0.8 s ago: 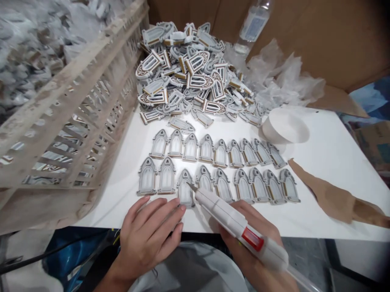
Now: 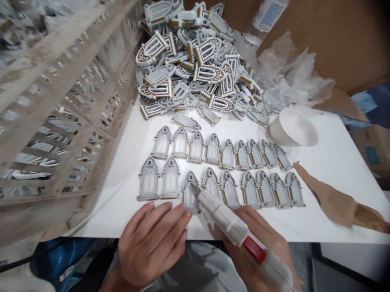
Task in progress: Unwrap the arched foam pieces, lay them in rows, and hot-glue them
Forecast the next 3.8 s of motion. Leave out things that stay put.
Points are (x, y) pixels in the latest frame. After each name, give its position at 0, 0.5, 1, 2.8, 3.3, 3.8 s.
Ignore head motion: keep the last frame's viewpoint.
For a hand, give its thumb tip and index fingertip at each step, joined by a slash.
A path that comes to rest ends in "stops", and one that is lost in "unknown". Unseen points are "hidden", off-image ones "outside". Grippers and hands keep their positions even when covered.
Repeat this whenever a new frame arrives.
white hot glue gun: (236, 230) (236, 231) (235, 231) (265, 234) hidden hidden
right hand: (224, 225)/(227, 235) (225, 229)/(230, 240) (228, 231)/(227, 237) (246, 241)/(268, 266) unknown

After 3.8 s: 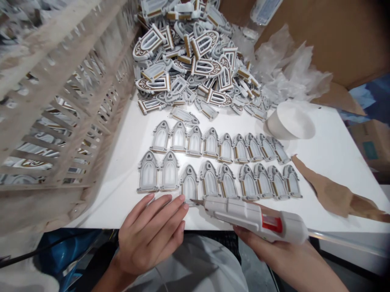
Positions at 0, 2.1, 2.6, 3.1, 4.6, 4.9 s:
white hot glue gun: hidden hidden hidden (289, 219) (212, 201) (212, 201)
left hand: (179, 217)/(188, 208) (178, 217)/(187, 209) (178, 217)/(188, 209) (173, 215)/(177, 199) (173, 209)/(177, 197) (173, 209)/(176, 196)

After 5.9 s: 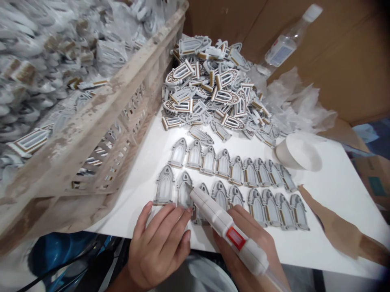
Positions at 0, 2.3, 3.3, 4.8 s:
white hot glue gun: (224, 224) (240, 221) (238, 221) hidden
left hand: (186, 227)/(190, 214) (179, 228)/(186, 217) stops
right hand: (215, 227)/(225, 239) (235, 228)/(230, 216) (238, 232)/(235, 234) unknown

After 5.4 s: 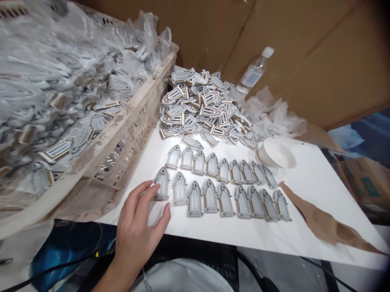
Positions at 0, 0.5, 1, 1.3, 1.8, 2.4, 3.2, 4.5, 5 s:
white hot glue gun: hidden (277, 226) (208, 233) (197, 230) (200, 233) (197, 232) (197, 232) hidden hidden
gray arched foam piece: (161, 184) (160, 185) (162, 202) stops
left hand: (165, 205)/(160, 187) (163, 199)/(159, 185) (161, 219)/(153, 212) stops

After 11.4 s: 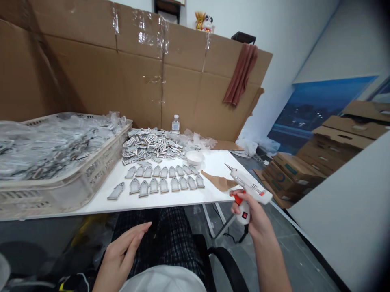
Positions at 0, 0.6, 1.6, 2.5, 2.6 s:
white hot glue gun: (249, 187) (230, 183) (219, 175) stops
left hand: (141, 237)/(150, 227) (171, 222)/(179, 215) (195, 169)/(191, 163) stops
right hand: (237, 192)/(235, 193) (223, 188)/(221, 189) (213, 177)/(212, 182) stops

